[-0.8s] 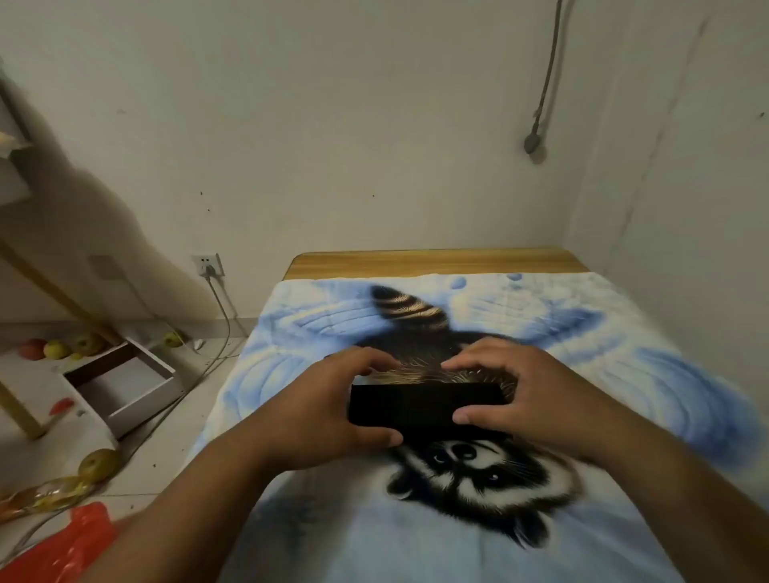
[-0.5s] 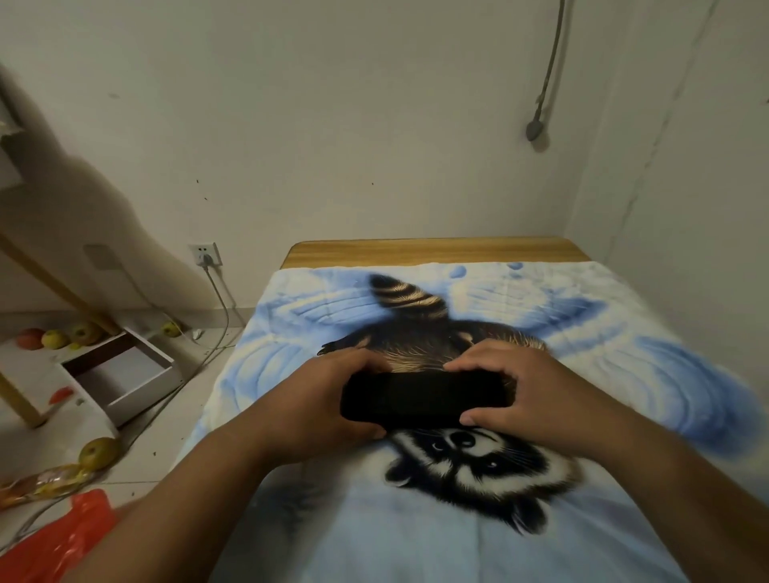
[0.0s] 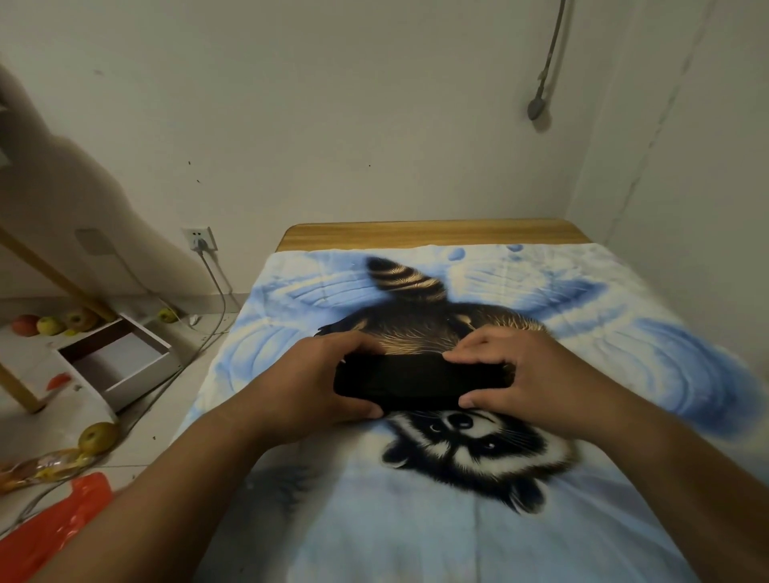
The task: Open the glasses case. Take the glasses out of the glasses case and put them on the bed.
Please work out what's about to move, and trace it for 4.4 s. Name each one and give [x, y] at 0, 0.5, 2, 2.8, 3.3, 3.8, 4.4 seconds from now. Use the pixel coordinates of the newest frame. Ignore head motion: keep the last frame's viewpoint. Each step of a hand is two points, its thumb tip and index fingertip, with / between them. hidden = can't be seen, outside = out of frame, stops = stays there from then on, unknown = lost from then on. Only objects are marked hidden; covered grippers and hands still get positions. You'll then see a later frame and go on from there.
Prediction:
thin-framed glasses: hidden hidden [406, 372] [410, 363] [474, 319] [589, 344] [583, 378]
left hand: [380, 410]/[387, 351] [379, 406]/[388, 347] [383, 404]/[374, 308] [381, 405]/[372, 311] [385, 406]/[377, 314] stops
right hand: [458, 402]/[437, 354] [461, 390]/[441, 351] [402, 364]/[400, 368] [407, 354]/[408, 365] [468, 307]/[465, 314] [577, 332]/[575, 338] [573, 363]/[569, 366]

